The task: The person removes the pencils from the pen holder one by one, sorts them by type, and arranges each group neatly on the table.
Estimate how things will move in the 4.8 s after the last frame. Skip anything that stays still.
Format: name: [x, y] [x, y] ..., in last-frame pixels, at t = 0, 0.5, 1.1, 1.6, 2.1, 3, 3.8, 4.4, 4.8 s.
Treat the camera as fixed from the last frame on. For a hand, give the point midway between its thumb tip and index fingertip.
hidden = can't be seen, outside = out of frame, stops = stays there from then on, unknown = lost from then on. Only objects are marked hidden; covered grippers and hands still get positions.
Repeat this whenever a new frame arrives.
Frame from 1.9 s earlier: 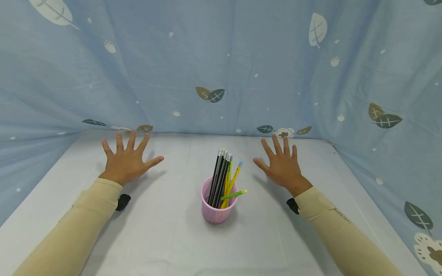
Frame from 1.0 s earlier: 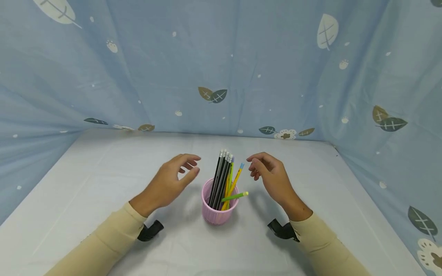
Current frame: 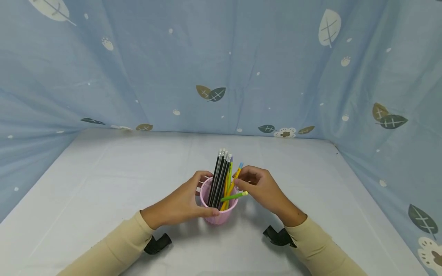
yellow pencil with blue cap: [233, 185] [233, 185] [236, 183] [240, 179] [249, 170] [273, 156] [258, 171] [251, 180] [249, 186]
right hand: [232, 182] [232, 184] [236, 180] [242, 174] [253, 161] [282, 145] [259, 155] [248, 167] [245, 173]

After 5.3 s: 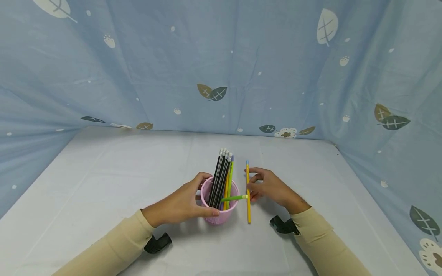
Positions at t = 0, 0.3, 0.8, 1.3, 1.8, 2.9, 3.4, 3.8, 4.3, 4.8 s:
green pencil with yellow cap: [234, 199] [234, 199] [234, 199] [234, 199] [234, 199] [234, 199] [234, 196] [234, 192] [241, 182] [256, 167]
right hand: [245, 179] [245, 180] [245, 181] [246, 183] [245, 182] [241, 196] [236, 199] [239, 188] [247, 175] [269, 155]

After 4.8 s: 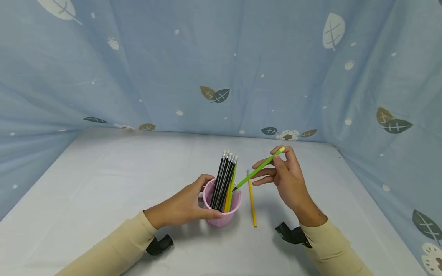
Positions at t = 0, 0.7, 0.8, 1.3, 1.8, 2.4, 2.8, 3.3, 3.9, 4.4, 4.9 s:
green pencil with yellow cap: [259, 169] [271, 161] [272, 161] [268, 164] [262, 175] [259, 187] [258, 192] [258, 194] stops
right hand: [272, 157] [285, 148] [285, 148] [275, 150] [261, 159] [254, 173] [252, 177] [251, 179] [251, 181] stops

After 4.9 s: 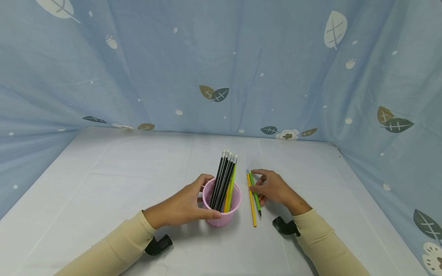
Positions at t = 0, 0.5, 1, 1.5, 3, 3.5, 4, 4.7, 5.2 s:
right hand: [248, 181] [248, 182] [249, 180] [248, 175] [237, 177] [232, 182] [230, 184] [232, 184] [237, 180]

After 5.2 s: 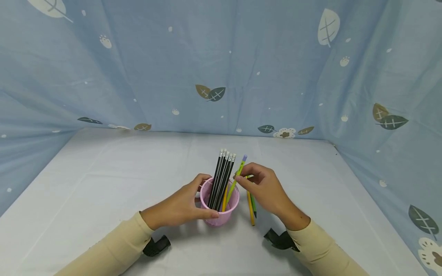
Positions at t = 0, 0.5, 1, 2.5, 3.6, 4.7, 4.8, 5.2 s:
lime pencil with purple cap: [235, 180] [240, 177] [250, 168] [257, 171] [255, 184] [255, 190] stops
right hand: [235, 179] [241, 175] [252, 162] [256, 158] [252, 173] [250, 178] stops

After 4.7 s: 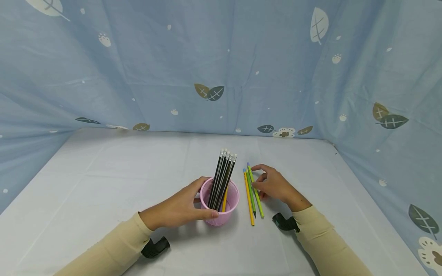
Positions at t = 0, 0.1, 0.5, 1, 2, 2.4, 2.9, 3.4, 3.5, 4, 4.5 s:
lime pencil with purple cap: [256, 190] [255, 190] [255, 191] [254, 191] [257, 202] stops
right hand: [250, 178] [250, 178] [250, 179] [249, 180] [247, 175] [240, 177] [235, 178] [230, 180] [229, 180] [224, 182] [225, 183]

